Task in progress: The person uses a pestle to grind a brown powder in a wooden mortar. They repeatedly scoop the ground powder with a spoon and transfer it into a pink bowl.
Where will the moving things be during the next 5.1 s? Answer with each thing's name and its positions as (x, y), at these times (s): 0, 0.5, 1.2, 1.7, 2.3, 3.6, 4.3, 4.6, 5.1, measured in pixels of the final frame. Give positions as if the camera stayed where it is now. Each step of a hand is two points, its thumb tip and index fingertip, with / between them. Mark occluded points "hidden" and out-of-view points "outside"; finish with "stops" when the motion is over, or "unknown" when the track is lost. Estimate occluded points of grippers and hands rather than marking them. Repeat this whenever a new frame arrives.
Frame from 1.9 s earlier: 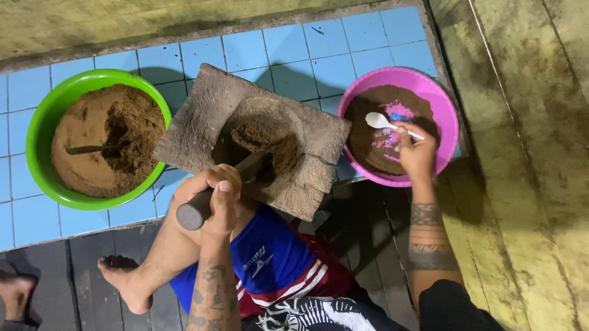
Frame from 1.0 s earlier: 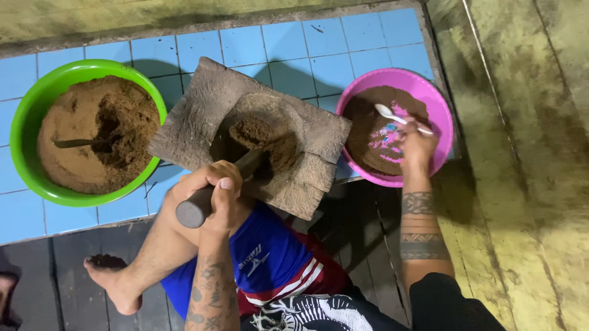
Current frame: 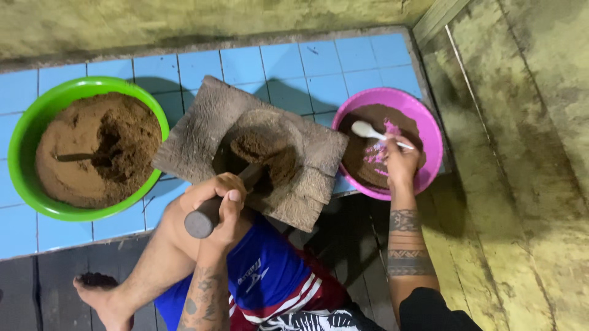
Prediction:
white plastic spoon: (379, 136) (380, 123) (390, 125) (390, 128) (392, 133) (260, 133) (275, 141) (274, 138) (265, 130)
dark wooden pestle: (228, 196) (228, 194) (229, 195) (229, 194) (226, 196) (240, 205) (245, 200) (239, 203) (239, 180)
left hand: (235, 187)/(233, 208) (236, 186)/(235, 208) (236, 188)/(233, 209) (238, 187)/(235, 207) (238, 185)/(233, 208) (259, 192)/(252, 217) (263, 186)/(256, 210) (253, 189)/(244, 211) (254, 167)/(249, 186)
right hand: (389, 138)/(388, 135) (389, 124)/(388, 121) (402, 125)/(397, 125) (404, 123)/(395, 124) (408, 133)/(400, 130) (276, 138)/(254, 138) (290, 149)/(286, 150) (283, 137)/(274, 146) (267, 133)/(262, 136)

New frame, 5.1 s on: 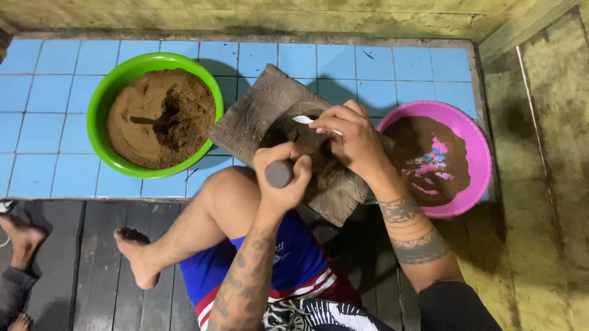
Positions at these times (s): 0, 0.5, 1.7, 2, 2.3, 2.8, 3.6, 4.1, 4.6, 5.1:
white plastic spoon: (316, 124) (312, 130) (302, 145) (311, 127) (309, 136) (310, 139) (322, 128) (311, 142) (311, 136) (351, 142)
dark wooden pestle: (288, 165) (271, 172) (273, 168) (281, 175) (268, 182) (278, 184) (264, 169) (266, 171) stops
left hand: (305, 156)/(296, 173) (289, 165)/(288, 179) (287, 161)/(281, 185) (301, 169)/(290, 186) (293, 183)/(268, 203) (305, 177)/(296, 200) (277, 157)/(269, 181) (282, 165)/(271, 186) stops
right hand: (317, 127)/(312, 130) (314, 130)/(310, 135) (316, 160)/(307, 150) (310, 138)/(309, 133) (311, 135)/(311, 140) (318, 166)/(313, 145) (325, 129)/(322, 133) (311, 145)/(304, 150) (312, 133)/(303, 132) (361, 142)/(350, 135)

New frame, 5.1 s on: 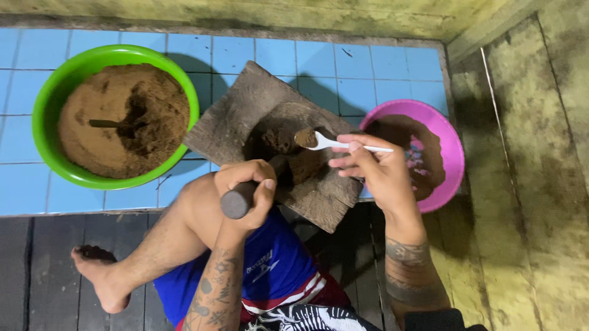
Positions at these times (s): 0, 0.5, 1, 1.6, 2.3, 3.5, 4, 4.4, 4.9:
white plastic spoon: (341, 144) (492, 141) (455, 160) (436, 146) (388, 128) (296, 147) (304, 144) (297, 144) (295, 145)
dark wooden pestle: (258, 184) (264, 183) (262, 183) (266, 183) (263, 178) (278, 176) (281, 174) (287, 182) (285, 181)
left hand: (276, 176)/(265, 197) (275, 179)/(262, 199) (275, 181)/(267, 201) (265, 182)/(255, 200) (281, 164)/(261, 189) (302, 173)/(290, 195) (305, 171)/(291, 191) (307, 179)/(293, 202) (306, 178)/(287, 200)
right hand: (352, 144)/(339, 137) (506, 143)/(493, 134) (459, 165)/(457, 157) (438, 154)/(439, 147) (400, 131)/(392, 126) (313, 154)/(305, 153) (310, 146)/(318, 153) (311, 155)/(302, 152) (298, 153)/(296, 158)

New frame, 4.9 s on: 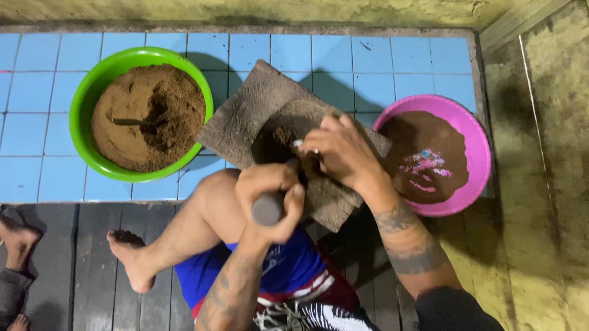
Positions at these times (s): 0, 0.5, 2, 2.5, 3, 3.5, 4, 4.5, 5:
white plastic spoon: (304, 145) (300, 150) (308, 152) (314, 147) (337, 154) (308, 140) (305, 133) (337, 138) (422, 140)
dark wooden pestle: (280, 186) (275, 190) (283, 200) (270, 202) (257, 180) (254, 182) (254, 185) (256, 186) (265, 182)
left hand: (299, 184)/(282, 203) (293, 189)/(282, 207) (308, 211)/(283, 226) (303, 216)/(280, 240) (271, 176)/(261, 200) (271, 176)/(260, 200) (272, 178)/(261, 201) (274, 178)/(268, 199) (277, 181)/(266, 199)
right hand: (307, 154)/(305, 159) (318, 154)/(295, 155) (322, 152)/(305, 154) (311, 145)/(315, 153) (341, 156)/(337, 158) (303, 138)/(297, 137) (311, 129)/(305, 126) (349, 138)/(343, 130) (440, 146)/(435, 133)

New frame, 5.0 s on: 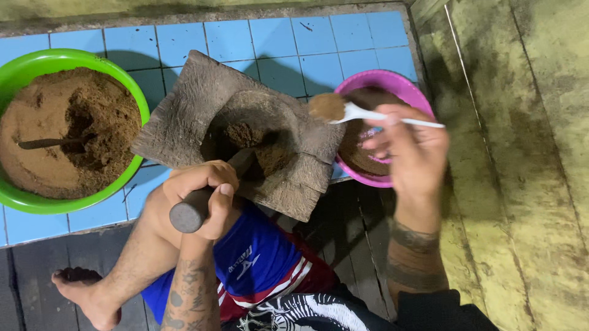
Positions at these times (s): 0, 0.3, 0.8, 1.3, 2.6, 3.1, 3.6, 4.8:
white plastic spoon: (373, 115) (446, 122) (430, 152) (401, 157) (396, 158) (271, 127) (254, 128) (274, 137)
right hand: (390, 118)/(383, 106) (463, 125)/(456, 119) (439, 156)/(437, 150) (404, 164)/(403, 158) (399, 163)/(402, 157) (276, 125)/(272, 132) (256, 120)/(250, 131) (281, 134)/(272, 131)

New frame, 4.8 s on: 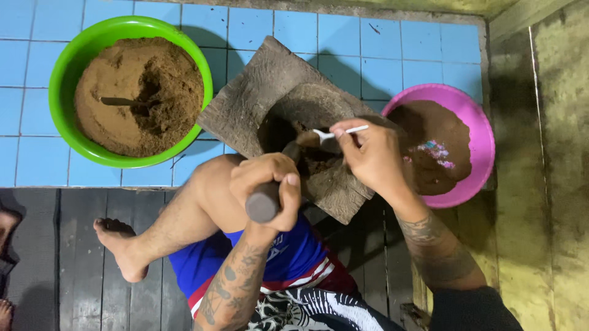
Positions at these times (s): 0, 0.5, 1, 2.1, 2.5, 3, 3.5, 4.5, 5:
white plastic spoon: (331, 135) (349, 115) (309, 112) (355, 124) (499, 140) (458, 159) (375, 148) (303, 129) (336, 117)
dark wooden pestle: (277, 176) (277, 172) (272, 175) (274, 178) (294, 179) (287, 174) (271, 180) (285, 175) (293, 169)
left hand: (295, 170)/(285, 193) (296, 163)/(288, 189) (286, 166)/(278, 191) (294, 168)/(284, 188) (305, 166)/(300, 192) (296, 172)/(286, 193) (290, 166)/(288, 185) (299, 165)/(295, 189) (310, 163)/(299, 184)
right hand: (339, 133)/(331, 129) (362, 112)/(352, 108) (303, 111)/(300, 115) (373, 119)/(363, 115) (521, 145)/(513, 138) (466, 168)/(463, 160) (386, 151)/(381, 146) (322, 141)/(293, 133) (340, 117)/(335, 116)

